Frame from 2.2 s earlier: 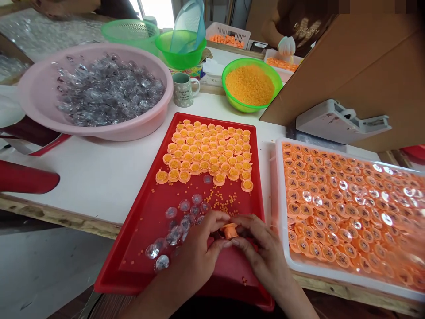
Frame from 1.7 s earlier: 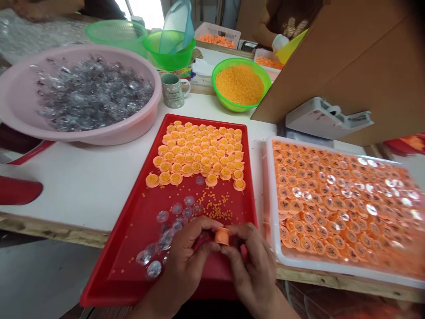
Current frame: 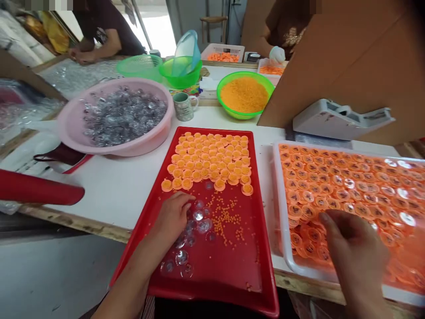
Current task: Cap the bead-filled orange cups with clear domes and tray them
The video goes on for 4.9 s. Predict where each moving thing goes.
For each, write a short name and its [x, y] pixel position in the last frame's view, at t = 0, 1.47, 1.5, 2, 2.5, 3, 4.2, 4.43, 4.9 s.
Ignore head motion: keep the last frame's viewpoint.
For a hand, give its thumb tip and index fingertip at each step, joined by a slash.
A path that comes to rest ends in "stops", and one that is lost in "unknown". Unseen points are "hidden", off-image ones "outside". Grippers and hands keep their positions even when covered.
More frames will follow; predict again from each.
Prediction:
bead-filled orange cup: [214, 176] [216, 237] [216, 237] [211, 230] [216, 231] [220, 230] [227, 237] stops
clear plastic dome: hidden [229, 242] [229, 242] [231, 241] [233, 240] [231, 236] [228, 234] [227, 234] [225, 234]
left hand: [188, 201]/[196, 201] [219, 242]/[223, 234] [221, 242]/[223, 236] [224, 239]/[222, 225] [223, 230]/[225, 219] [221, 226]/[226, 215] [227, 241]/[238, 223] [228, 243]/[236, 228] [223, 241]/[231, 226]
right hand: [314, 214]/[314, 213] [238, 242]/[223, 235] [238, 242]/[221, 234] [237, 241]/[233, 235] [239, 236]/[238, 229] [236, 235]/[234, 226] [233, 241]/[236, 244] [233, 243]/[236, 245] [232, 241]/[230, 228]

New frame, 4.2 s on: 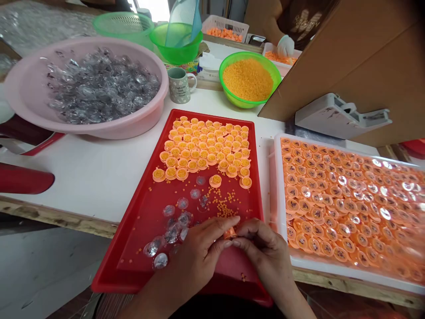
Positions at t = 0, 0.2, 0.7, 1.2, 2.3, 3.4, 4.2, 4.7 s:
bead-filled orange cup: [229, 233] [229, 234] [227, 235] [226, 227] [234, 223] hidden hidden hidden
bead-filled orange cup: [215, 181] [215, 181] [215, 181] [215, 181] [215, 181] [218, 183] [214, 223] [214, 228]
clear plastic dome: [230, 230] [230, 231] [227, 231] [226, 222] [235, 220] hidden hidden hidden
left hand: [229, 238]/[242, 220] [231, 241]/[242, 226] [226, 239]/[235, 223] [228, 231]/[229, 226] [238, 225]/[232, 219] [219, 186]/[222, 184] [220, 228]/[223, 219] [226, 236]/[224, 229]
right hand: [235, 237]/[238, 240] [234, 239]/[238, 242] [234, 237]/[234, 225] [231, 234]/[231, 229] [234, 234]/[236, 217] unknown

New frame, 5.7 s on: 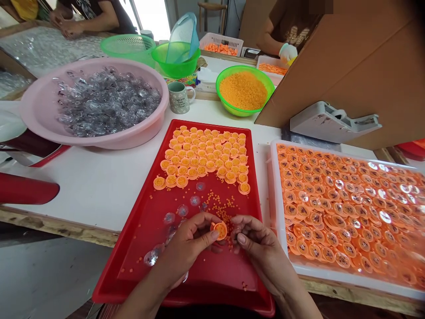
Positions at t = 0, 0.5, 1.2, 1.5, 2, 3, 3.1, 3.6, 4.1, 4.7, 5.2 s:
bead-filled orange cup: [220, 231] [220, 231] [221, 233] [224, 233] [223, 232] [293, 217] [392, 234] [359, 220] hidden hidden hidden
bead-filled orange cup: [182, 182] [182, 182] [182, 182] [182, 182] [182, 182] hidden hidden hidden [192, 207] [203, 224] [217, 231]
clear plastic dome: [235, 235] [229, 234] [222, 232] [225, 232] [224, 231] [287, 214] [383, 230] [352, 217] hidden hidden hidden
left hand: [223, 229]/[224, 222] [219, 229]/[227, 218] [229, 241]/[236, 234] [228, 239]/[235, 225] [226, 239]/[231, 227] [213, 205]/[216, 196] unknown
right hand: [237, 235]/[235, 227] [230, 235]/[232, 233] [230, 234]/[226, 236] [235, 234]/[234, 238] [235, 236]/[233, 232] [298, 225]/[296, 217] [388, 235]/[383, 232] [352, 213]/[344, 216] [290, 230]/[284, 230] [234, 243]/[212, 229] [235, 231]/[229, 223]

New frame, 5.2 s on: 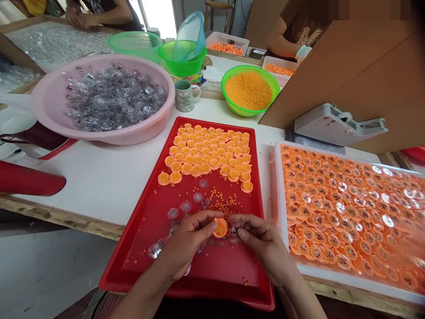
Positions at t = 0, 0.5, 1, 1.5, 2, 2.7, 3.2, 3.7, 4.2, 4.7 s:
bead-filled orange cup: [220, 228] [224, 228] [223, 226] [230, 233] [234, 231] [239, 224] [399, 242] hidden hidden hidden
bead-filled orange cup: [175, 177] [175, 177] [175, 177] [175, 177] [175, 177] [175, 177] [183, 186] [190, 195] [194, 219] [209, 229]
clear plastic dome: [234, 230] [234, 230] [237, 231] [232, 231] [234, 229] [239, 222] [383, 239] hidden hidden hidden
clear plastic dome: hidden hidden hidden hidden hidden hidden hidden hidden [207, 216] [219, 222]
left hand: [223, 220]/[225, 214] [232, 224]/[229, 219] [228, 219]/[228, 215] [234, 232]/[239, 218] [235, 238]/[239, 223] [234, 228]/[239, 218] unknown
right hand: [239, 228]/[232, 220] [235, 225]/[231, 217] [238, 226]/[238, 225] [234, 230]/[236, 234] [242, 236]/[240, 238] [246, 232]/[242, 227] [394, 237]/[390, 240] [338, 222]/[335, 219] [215, 223]/[207, 228] [229, 246]/[224, 250]

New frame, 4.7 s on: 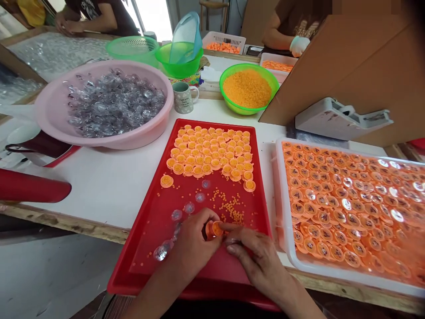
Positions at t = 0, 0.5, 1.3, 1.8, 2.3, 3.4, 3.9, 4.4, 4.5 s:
bead-filled orange cup: [214, 229] [222, 228] [230, 229] [230, 229] [229, 227] outside hidden hidden hidden
bead-filled orange cup: [167, 181] [167, 181] [167, 181] [167, 181] [167, 181] hidden [172, 182] [183, 204] [189, 212]
clear plastic dome: [223, 222] [240, 231] [232, 228] [230, 227] [228, 223] outside hidden hidden hidden
left hand: [221, 232]/[220, 228] [235, 238]/[231, 217] [230, 220]/[237, 215] [229, 225]/[236, 215] [235, 235]/[235, 214] unknown
right hand: [235, 247]/[230, 251] [241, 230]/[242, 230] [234, 230]/[234, 229] [236, 228]/[232, 234] [240, 231]/[238, 235] outside unknown

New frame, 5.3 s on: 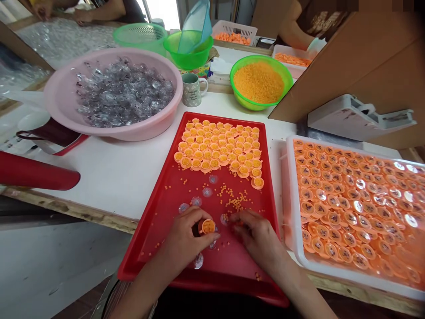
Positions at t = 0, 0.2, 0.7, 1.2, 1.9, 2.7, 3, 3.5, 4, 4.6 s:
bead-filled orange cup: [208, 227] [194, 223] [209, 222] [225, 221] [225, 220] [232, 232] [226, 230] [234, 224] [235, 228] [238, 227]
clear plastic dome: [225, 219] [224, 219] [240, 224] [240, 228] [238, 226] [233, 231] [227, 231] [235, 224] [236, 227] [238, 227]
left hand: [217, 233]/[211, 230] [209, 225]/[204, 217] [220, 220]/[220, 216] [229, 215]/[231, 212] [224, 210]/[231, 210] [236, 222]/[242, 240] [235, 241]/[237, 221] [232, 234]/[240, 208] [234, 235]/[246, 213] [240, 236]/[248, 214]
right hand: [235, 225]/[228, 225] [235, 226]/[224, 227] [244, 222]/[243, 218] [244, 226]/[240, 219] [240, 226]/[239, 217] [238, 229]/[233, 232] [237, 232]/[232, 239] [241, 233]/[242, 233] [241, 233]/[243, 238] [248, 234]/[243, 234]

